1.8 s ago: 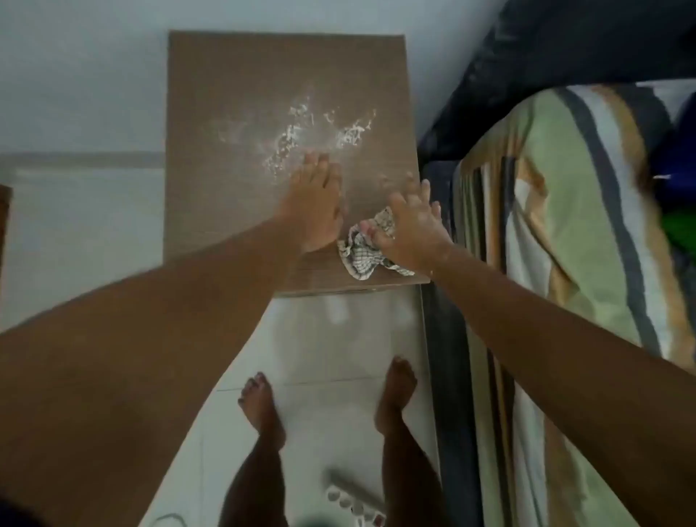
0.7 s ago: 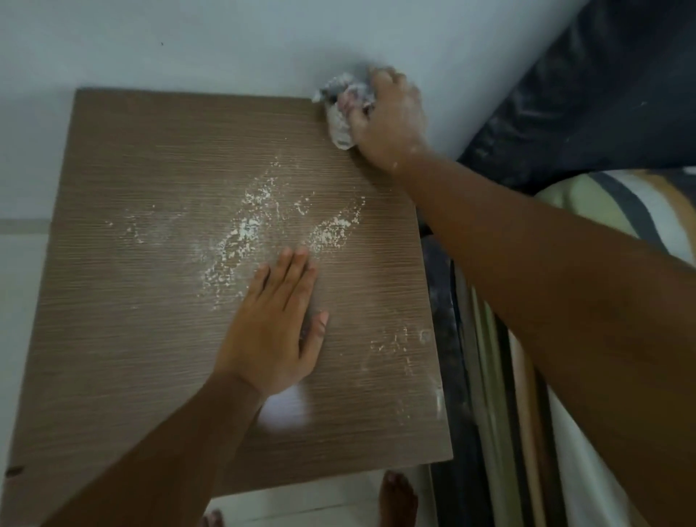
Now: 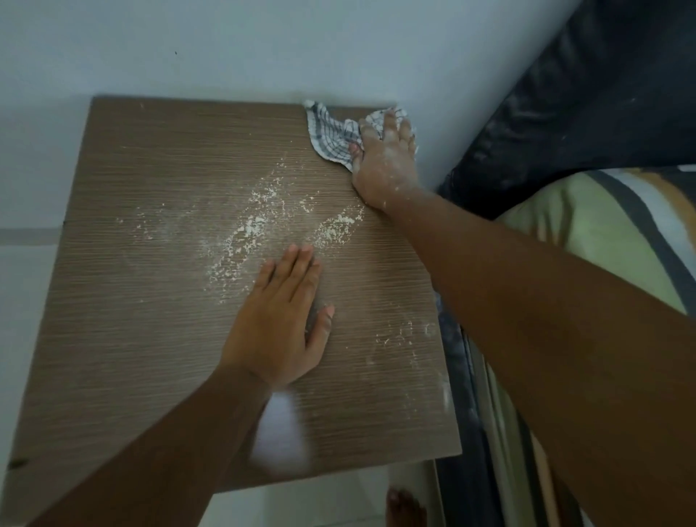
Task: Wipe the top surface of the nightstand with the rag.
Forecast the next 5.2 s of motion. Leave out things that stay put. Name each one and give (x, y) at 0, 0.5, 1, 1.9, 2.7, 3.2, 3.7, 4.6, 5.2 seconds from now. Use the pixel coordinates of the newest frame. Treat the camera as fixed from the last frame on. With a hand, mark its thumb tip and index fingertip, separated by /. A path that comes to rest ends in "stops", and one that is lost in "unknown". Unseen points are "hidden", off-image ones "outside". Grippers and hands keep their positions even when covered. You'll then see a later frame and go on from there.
checkered rag: (348, 135) (364, 245) (385, 373) (366, 419) (334, 124) (303, 148) (296, 242) (334, 455) outside
left hand: (326, 307)/(311, 262) (329, 305)/(314, 256) (331, 306)/(315, 259) (277, 287)/(266, 240) (266, 279)/(248, 234) (267, 279)/(247, 233) (257, 274)/(248, 233) (255, 281)/(248, 241) (247, 273)/(235, 230)
right hand: (356, 145)/(366, 118) (369, 261)/(372, 227) (399, 398)/(394, 356) (396, 441)/(384, 385) (330, 128)/(341, 113) (303, 168)/(315, 123) (306, 268)/(304, 216) (360, 478)/(330, 429) outside/(281, 489)

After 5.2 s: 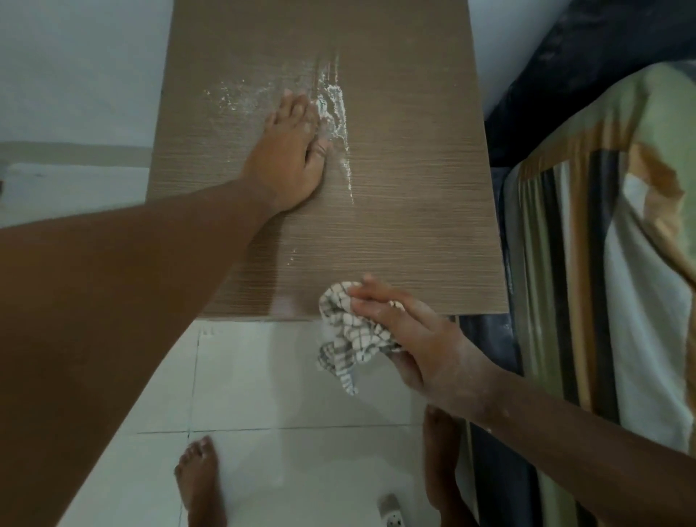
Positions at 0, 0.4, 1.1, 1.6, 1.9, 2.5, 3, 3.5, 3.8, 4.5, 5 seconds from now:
checkered rag: (350, 331) (348, 86) (338, 7) (311, 89) (310, 139) (307, 275) (308, 330) (304, 222) (391, 30) (261, 86) (244, 185)
left hand: (319, 137)/(308, 101) (283, 109)/(272, 73) (277, 110)/(271, 77) (273, 112)/(271, 82) (271, 113)/(270, 74) (270, 117)/(269, 77) (271, 118)/(269, 78) (231, 99)/(229, 57) (210, 95)/(203, 62) stops
right hand: (376, 336)/(354, 296) (371, 94)/(366, 49) (344, 12)/outside (325, 95)/(313, 52) (322, 143)/(307, 111) (324, 280)/(306, 250) (333, 333)/(306, 317) (340, 233)/(307, 185) (413, 34)/outside (266, 103)/(260, 64) (254, 197)/(241, 165)

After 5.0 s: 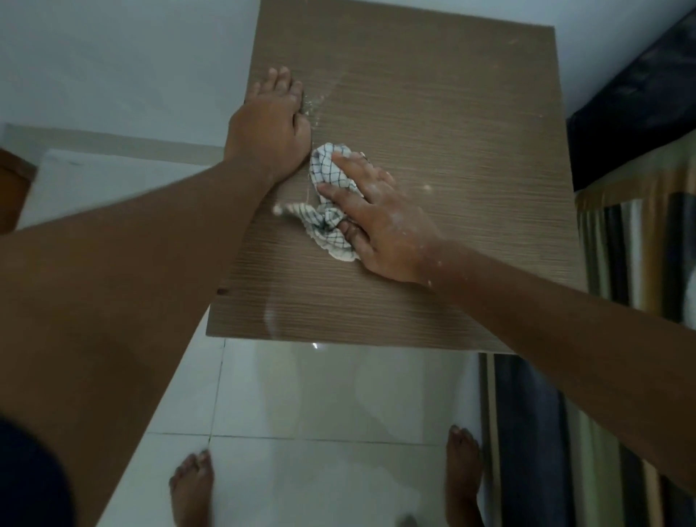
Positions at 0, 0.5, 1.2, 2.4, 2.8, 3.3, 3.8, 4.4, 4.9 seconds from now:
checkered rag: (328, 206) (328, 292) (316, 388) (347, 20) (291, 63) (280, 186) (255, 308) (229, 332) outside
left hand: (295, 114)/(292, 75) (294, 117)/(293, 85) (268, 115)/(252, 93) (247, 93)/(238, 69) (248, 96)/(246, 76) (243, 103)/(256, 88) (242, 106)/(255, 98) (241, 108)/(254, 100) (239, 107)/(247, 93)
right hand: (340, 220)/(326, 185) (343, 307)/(327, 272) (339, 386)/(312, 379) (351, 30)/outside (298, 76)/(286, 42) (292, 202)/(279, 176) (285, 320)/(256, 290) (263, 327)/(219, 309) (334, 3)/outside

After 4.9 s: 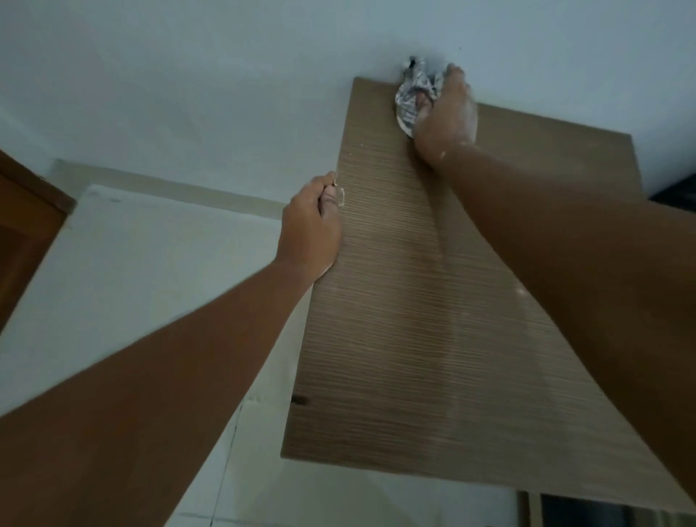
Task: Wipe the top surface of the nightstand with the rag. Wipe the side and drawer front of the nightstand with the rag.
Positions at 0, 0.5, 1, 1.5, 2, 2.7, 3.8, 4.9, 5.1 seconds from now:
checkered rag: (416, 93) (359, 95) (331, 167) (312, 284) (287, 449) (342, 484) (309, 476) (595, 479) (666, 509)
wooden drawer: hidden hidden hidden (401, 467) (401, 467) outside outside outside outside
left hand: (326, 190)/(331, 174) (324, 188)/(328, 171) (320, 209)/(332, 203) (298, 313)/(313, 336) (287, 418)/(303, 415) (278, 450)/(285, 436) (291, 470)/(284, 460) (305, 477)/(302, 440) (305, 475)/(299, 456)
right hand: (428, 101)/(451, 67) (369, 106)/(363, 77) (351, 177)/(335, 150) (337, 302)/(309, 272) (319, 457)/(277, 430) (365, 482)/(357, 476) (324, 483)/(325, 464) (618, 491)/(624, 488) (660, 523)/(672, 499)

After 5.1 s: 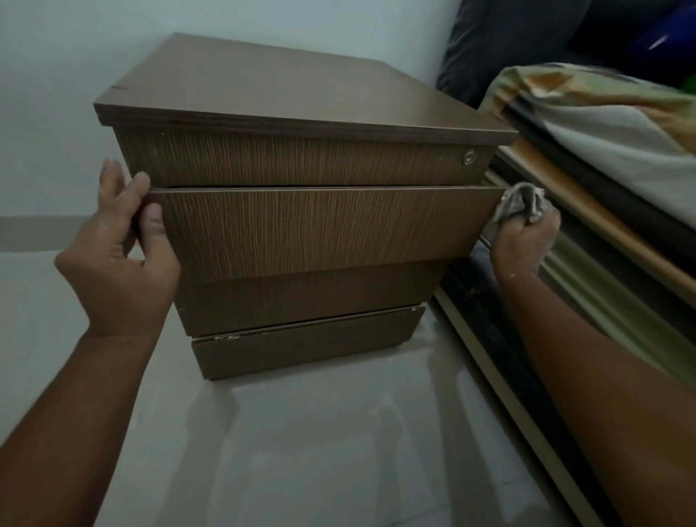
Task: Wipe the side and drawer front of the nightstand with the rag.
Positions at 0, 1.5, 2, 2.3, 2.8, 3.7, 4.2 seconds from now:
checkered rag: (520, 206) (267, 225) (422, 203) (463, 216) (488, 191) (211, 300) (200, 312)
wooden drawer: (326, 231) (322, 218) (313, 226) stops
wooden drawer: (313, 299) (313, 299) (313, 299) (313, 299) (313, 299) (307, 328) (304, 322)
left hand: (150, 207)/(134, 174) (167, 232)/(116, 171) (172, 230)/(117, 181) (173, 232)/(121, 185) (149, 264)/(152, 270) (193, 310)/(181, 288) (200, 314)/(167, 281)
right hand: (521, 212)/(521, 203) (274, 242)/(265, 211) (398, 210)/(429, 190) (446, 223)/(481, 199) (446, 210)/(456, 206) (192, 321)/(202, 264) (203, 307)/(208, 284)

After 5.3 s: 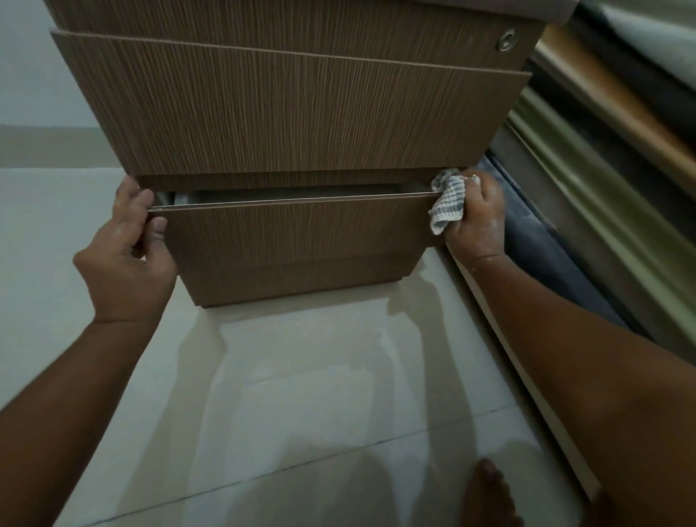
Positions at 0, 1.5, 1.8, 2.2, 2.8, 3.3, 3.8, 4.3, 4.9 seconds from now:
checkered rag: (449, 200) (205, 231) (270, 228) (354, 220) (446, 222) (347, 245) (246, 276) (194, 295) (302, 280)
wooden drawer: (299, 234) (299, 213) (303, 218) stops
wooden drawer: (302, 279) (302, 279) (302, 279) (302, 279) (302, 279) (287, 281) (294, 297) stops
left hand: (151, 218)/(147, 188) (172, 234)/(143, 184) (171, 238)/(144, 186) (173, 241)/(147, 176) (181, 242)/(145, 214) (192, 281)/(183, 261) (180, 293)/(180, 270) (190, 289)/(191, 274) (180, 302)/(185, 273)
right hand: (444, 194)/(455, 180) (208, 248)/(196, 206) (273, 236)/(262, 203) (336, 227)/(361, 192) (437, 209)/(473, 195) (331, 270)/(363, 223) (232, 285)/(247, 238) (195, 297)/(193, 269) (319, 289)/(310, 262)

